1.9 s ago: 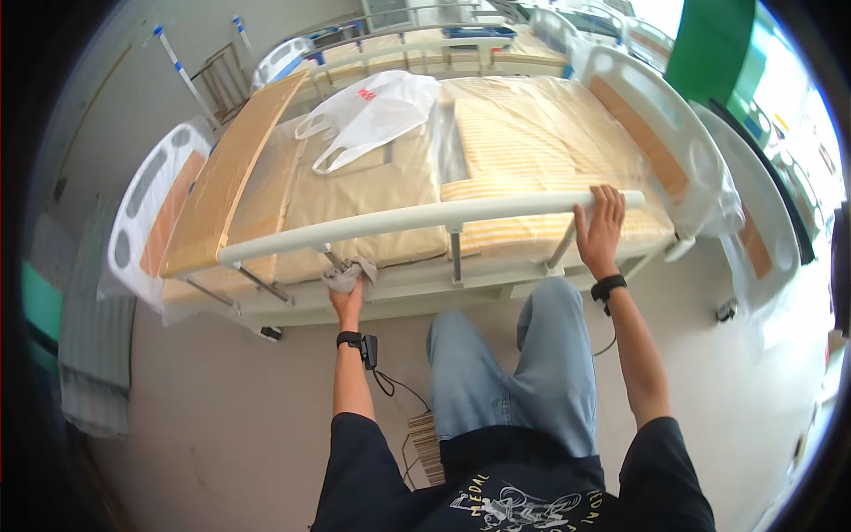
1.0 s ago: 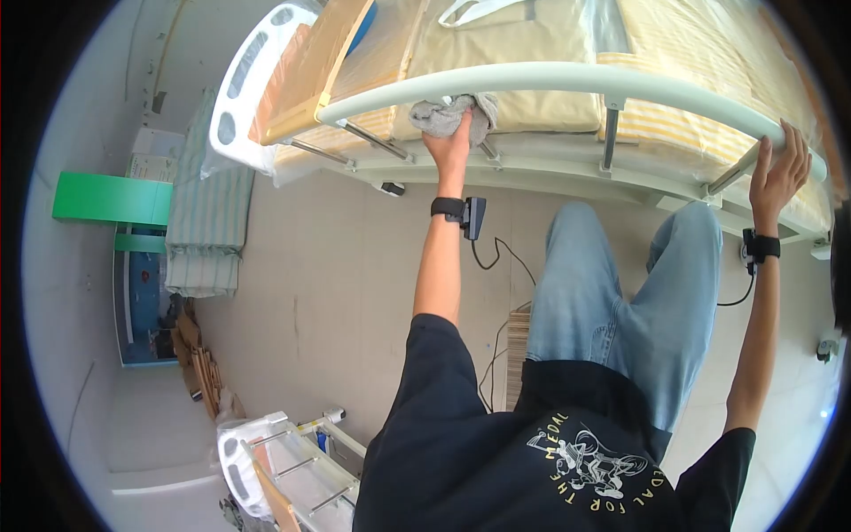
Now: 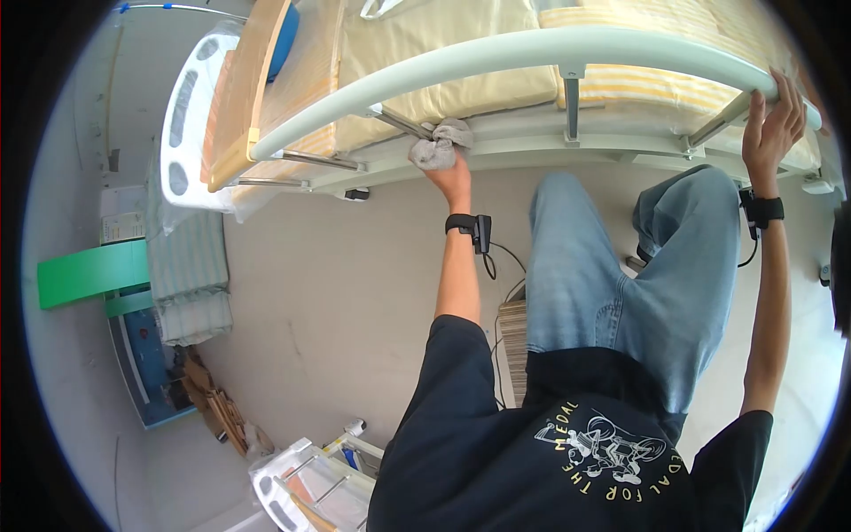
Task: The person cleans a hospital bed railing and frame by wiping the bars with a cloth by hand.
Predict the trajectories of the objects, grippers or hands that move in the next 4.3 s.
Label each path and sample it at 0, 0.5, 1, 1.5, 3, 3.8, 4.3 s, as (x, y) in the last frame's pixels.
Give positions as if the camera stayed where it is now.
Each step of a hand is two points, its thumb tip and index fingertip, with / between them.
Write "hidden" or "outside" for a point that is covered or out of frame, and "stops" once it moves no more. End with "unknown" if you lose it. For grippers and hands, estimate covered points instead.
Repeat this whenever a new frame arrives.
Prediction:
grey cleaning cloth: (440, 142) (379, 124) (438, 157) (441, 219) (458, 310) (463, 318) (453, 318)
left hand: (448, 137)/(427, 132) (397, 113)/(368, 107) (447, 155)/(424, 145) (449, 217)/(432, 202) (470, 308)/(464, 300) (467, 321)/(460, 307) (456, 325)/(453, 302)
right hand: (758, 87)/(774, 65) (755, 83)/(770, 62) (752, 70)/(782, 84) (757, 225)/(750, 157) (705, 329)/(701, 337) (691, 276)/(691, 261) (726, 279)/(723, 275)

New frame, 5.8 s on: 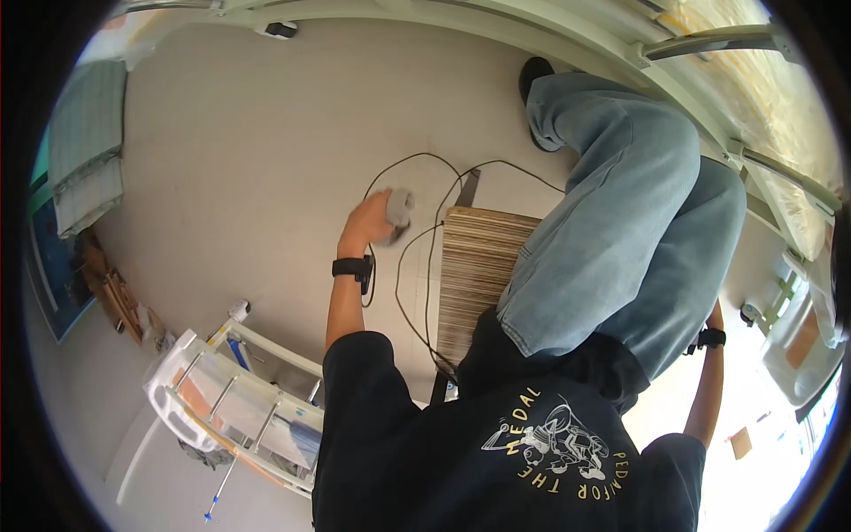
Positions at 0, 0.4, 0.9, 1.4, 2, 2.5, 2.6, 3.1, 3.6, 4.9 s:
grey cleaning cloth: (398, 211) (369, 202) outside outside outside outside hidden outside outside outside
left hand: (384, 218)/(390, 184) (364, 211)/(358, 181) outside unknown
right hand: (692, 284)/(690, 272) (703, 281)/(700, 269) (801, 269)/(813, 256) unknown

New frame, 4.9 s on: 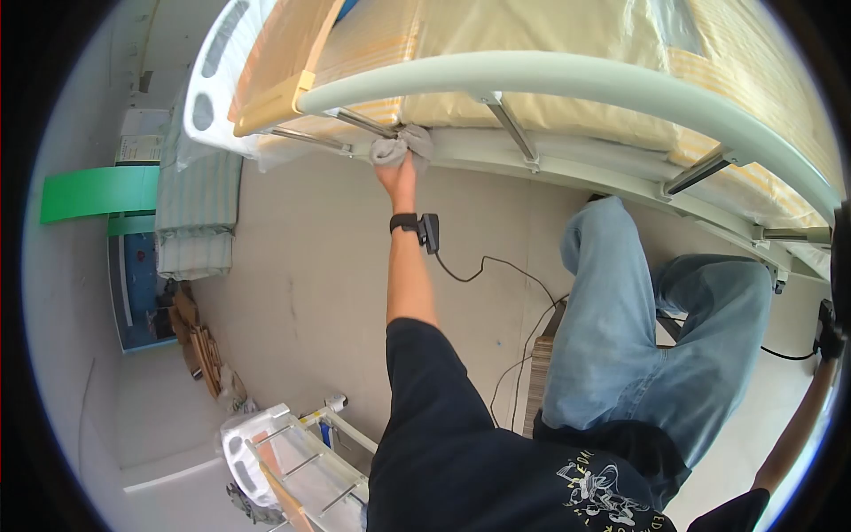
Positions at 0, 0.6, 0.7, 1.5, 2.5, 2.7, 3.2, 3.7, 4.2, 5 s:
grey cleaning cloth: (400, 146) (300, 93) (304, 91) hidden hidden hidden (811, 185) hidden (776, 147) hidden
left hand: (407, 142)/(383, 137) (313, 67)/(291, 66) (326, 67)/(305, 61) unknown

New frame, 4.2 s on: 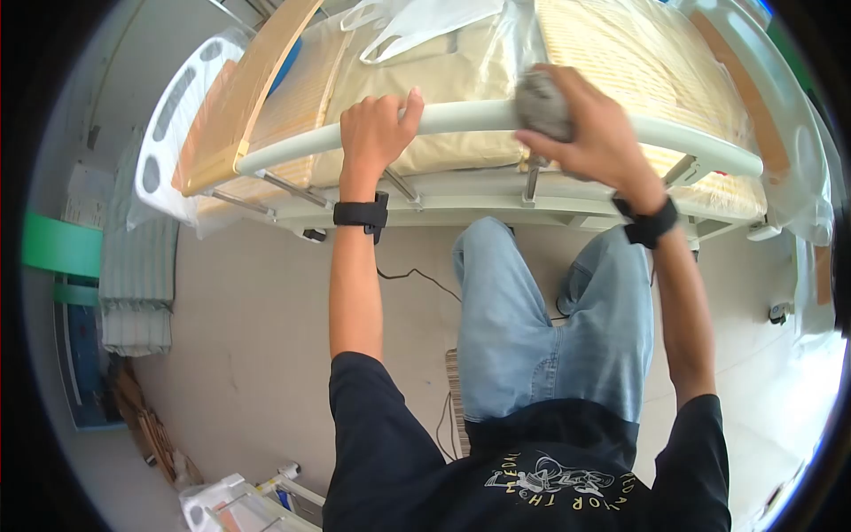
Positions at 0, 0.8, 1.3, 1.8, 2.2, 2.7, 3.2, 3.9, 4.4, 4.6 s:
grey cleaning cloth: (543, 109) (742, 163) (684, 137) (710, 159) (664, 148) (708, 159) (740, 151) (712, 146) (631, 126) (522, 114)
left hand: (419, 89)/(399, 116) (410, 90)/(393, 113) (410, 90)/(392, 112) (407, 91)/(390, 112) (405, 90)/(389, 110) (400, 93)/(385, 112) (402, 91)/(389, 110) (404, 93)/(391, 110) (410, 91)/(396, 109) (412, 90)/(398, 109)
right hand: (529, 126)/(544, 72) (742, 150)/(747, 129) (666, 134)/(702, 118) (697, 179)/(716, 167) (648, 174)/(643, 156) (703, 159)/(718, 129) (728, 137)/(714, 110) (712, 116)/(707, 112) (621, 102)/(633, 90) (497, 106)/(544, 86)

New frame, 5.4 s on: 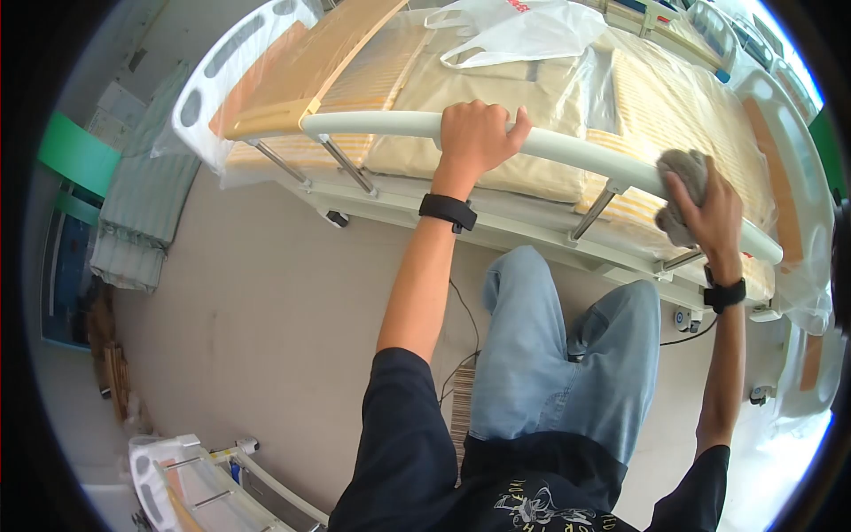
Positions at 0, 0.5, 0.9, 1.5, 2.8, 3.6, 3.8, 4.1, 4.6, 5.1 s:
grey cleaning cloth: (682, 194) (601, 154) (415, 121) (399, 122) (649, 177) (751, 248) (715, 226) (724, 229) (799, 228) (740, 235)
left hand: (523, 110)/(495, 133) (609, 176)/(615, 111) (414, 130)/(409, 95) (398, 140)/(396, 96) (564, 170)/(560, 125) (536, 167)/(556, 123) (533, 172)/(558, 128) stops
right hand: (669, 173)/(692, 149) (595, 200)/(622, 118) (676, 195)/(691, 184) (671, 198)/(689, 175) (628, 198)/(653, 152) (763, 238)/(768, 213) (729, 215)/(736, 188) (736, 218)/(747, 200) (814, 219)/(810, 219) (738, 245)/(751, 214)

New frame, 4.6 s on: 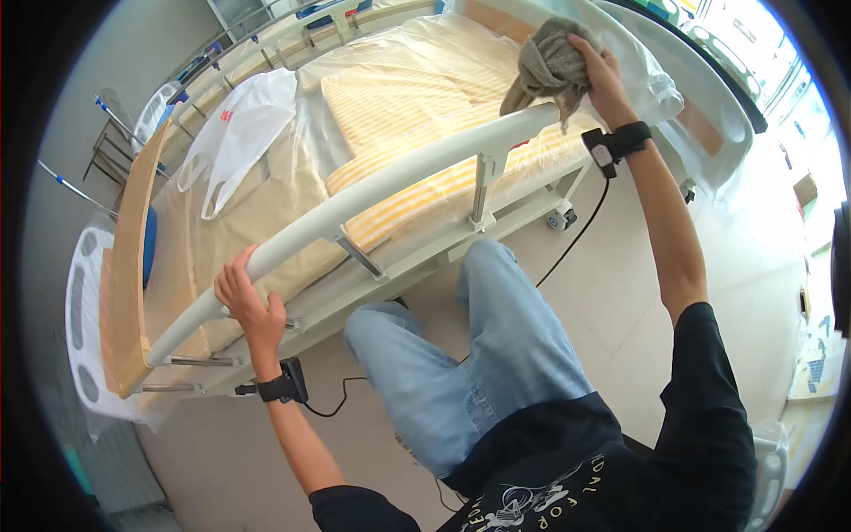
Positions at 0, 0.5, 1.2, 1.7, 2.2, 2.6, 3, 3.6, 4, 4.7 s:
grey cleaning cloth: (553, 64) (468, 152) (511, 145) (441, 179) (496, 145) (415, 190) (494, 149) (335, 234) (498, 147) (310, 252)
left hand: (268, 291)/(252, 246) (269, 289)/(252, 243) (265, 289)/(249, 245) (266, 286)/(250, 244) (267, 287)/(251, 243) (264, 293)/(251, 246) (265, 288)/(249, 245) (263, 291)/(250, 244) (264, 291)/(249, 248) (344, 281)/(270, 218)
right hand: (559, 39)/(559, 43) (476, 160)/(459, 124) (520, 122)/(498, 103) (440, 163)/(420, 123) (487, 118)/(469, 99) (433, 151)/(406, 137) (493, 113)/(478, 104) (343, 217)/(339, 182) (489, 111)/(488, 101) (306, 249)/(280, 168)

